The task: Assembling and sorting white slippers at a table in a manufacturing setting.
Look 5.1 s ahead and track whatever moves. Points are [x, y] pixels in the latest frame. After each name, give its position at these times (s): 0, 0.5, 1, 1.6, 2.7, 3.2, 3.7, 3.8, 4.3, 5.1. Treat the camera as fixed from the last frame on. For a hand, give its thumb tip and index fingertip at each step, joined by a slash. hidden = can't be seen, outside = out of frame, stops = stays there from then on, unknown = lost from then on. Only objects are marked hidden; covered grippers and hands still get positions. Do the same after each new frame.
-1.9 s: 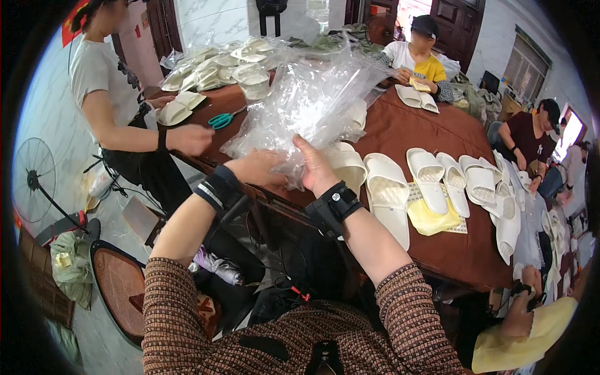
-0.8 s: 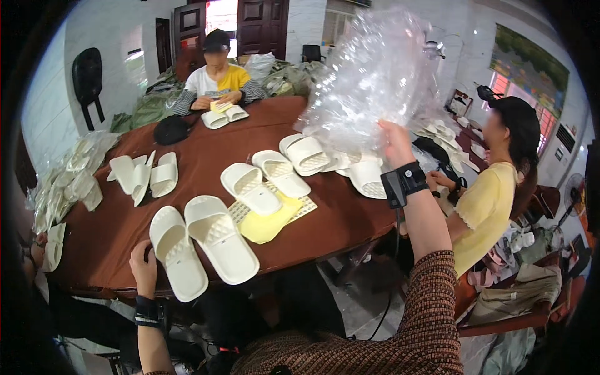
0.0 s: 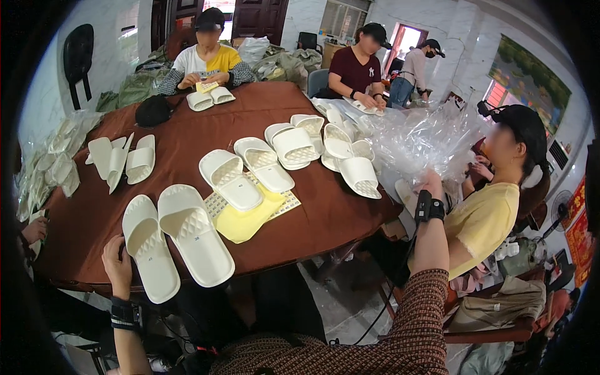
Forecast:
bundle of clear plastic bags: [422, 142] [417, 147] [429, 139] [455, 142] stops
left hand: [122, 250]/[120, 240] [122, 250]/[120, 240] [122, 250]/[120, 239] [122, 250]/[119, 239] [120, 255]/[118, 243] [127, 250]/[124, 240] [150, 271]/[144, 259] [159, 276]/[152, 261] [172, 271]/[167, 256] [192, 254]/[191, 238]
right hand: [425, 166]/[418, 165] [429, 167]/[425, 166] [454, 171]/[446, 171] [393, 174]/[389, 173] [269, 204]/[259, 196] [202, 257]/[190, 251] [216, 237]/[207, 232] [229, 231]/[221, 227] [225, 238]/[218, 229] [217, 284]/[210, 254]

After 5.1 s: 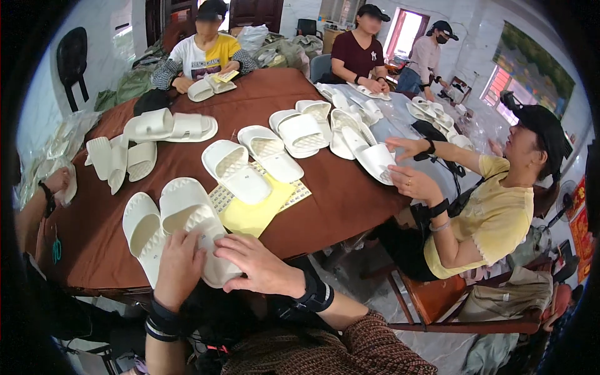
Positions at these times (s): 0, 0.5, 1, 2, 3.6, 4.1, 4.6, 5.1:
left hand: [200, 252]/[197, 235] [198, 232]/[199, 228] [200, 234]/[200, 231] [199, 234]/[195, 234] [200, 253]/[200, 248] [202, 264]/[204, 249] [202, 269]/[203, 250] [199, 262]/[204, 249]

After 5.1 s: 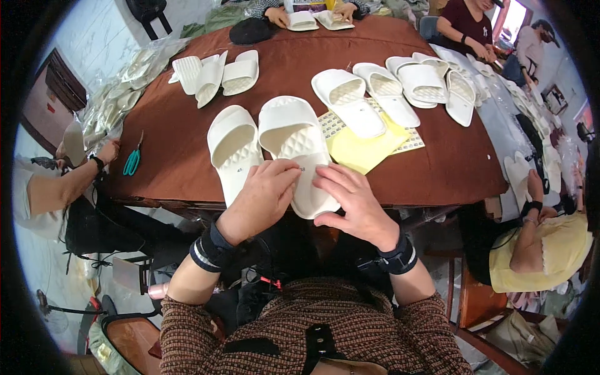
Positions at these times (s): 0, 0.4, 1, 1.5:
left hand: [288, 187]/[298, 174] [285, 183]/[301, 167] [231, 191]/[233, 168] [223, 195]/[237, 196]
right hand: [318, 222]/[318, 181] [317, 221]/[317, 181] [315, 223]/[313, 184] [306, 215]/[297, 181]

